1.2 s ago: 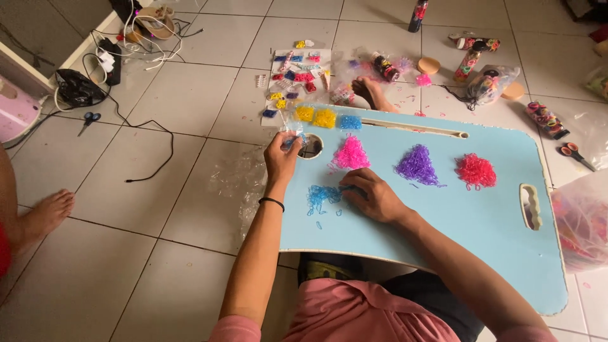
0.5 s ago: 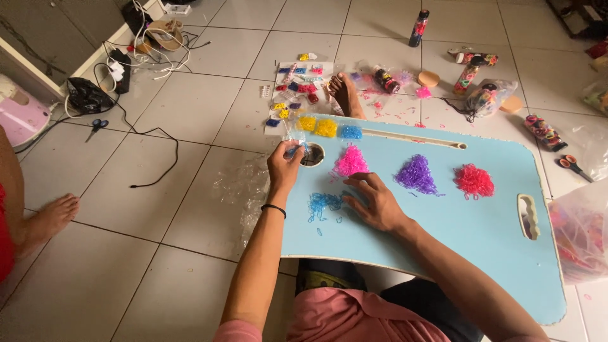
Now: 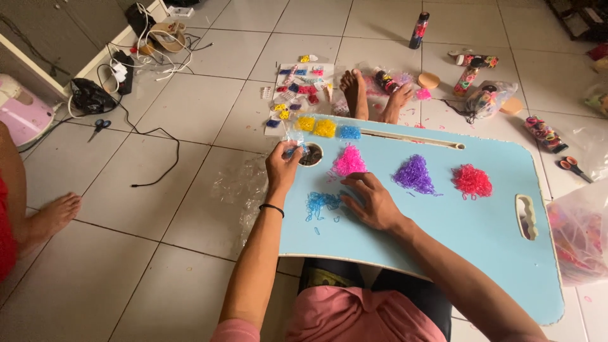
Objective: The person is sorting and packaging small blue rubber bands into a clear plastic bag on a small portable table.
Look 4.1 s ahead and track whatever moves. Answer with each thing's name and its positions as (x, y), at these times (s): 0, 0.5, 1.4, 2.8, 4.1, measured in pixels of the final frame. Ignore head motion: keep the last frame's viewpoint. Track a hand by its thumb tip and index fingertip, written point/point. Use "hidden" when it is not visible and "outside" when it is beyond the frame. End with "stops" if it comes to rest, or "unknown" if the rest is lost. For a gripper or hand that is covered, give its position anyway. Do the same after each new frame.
small clear plastic bag: (293, 143) (292, 143) (290, 189) (293, 191) (295, 196)
bunch of loose blue rubber bands: (322, 203) (322, 203) (322, 203) (322, 203) (311, 194)
left hand: (302, 150)/(296, 145) (301, 149)/(297, 144) (304, 199)/(300, 190) (303, 201)/(298, 193) (307, 205)/(301, 195)
right hand: (344, 199)/(342, 183) (420, 144)/(467, 116) (351, 187)/(350, 182) (332, 182)/(327, 180) (316, 199)/(300, 198)

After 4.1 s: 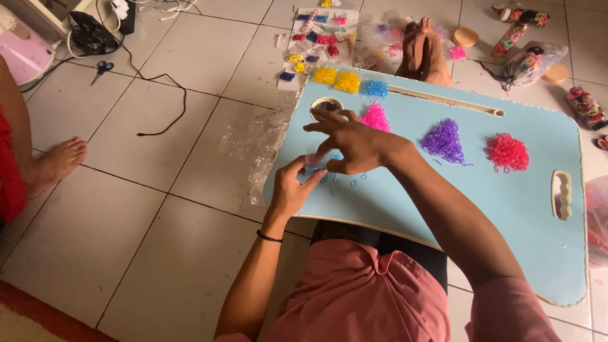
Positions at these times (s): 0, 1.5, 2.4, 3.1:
right hand: (338, 166)/(320, 164) (320, 142)/(317, 142) (344, 165)/(340, 154) (338, 168)/(332, 157)

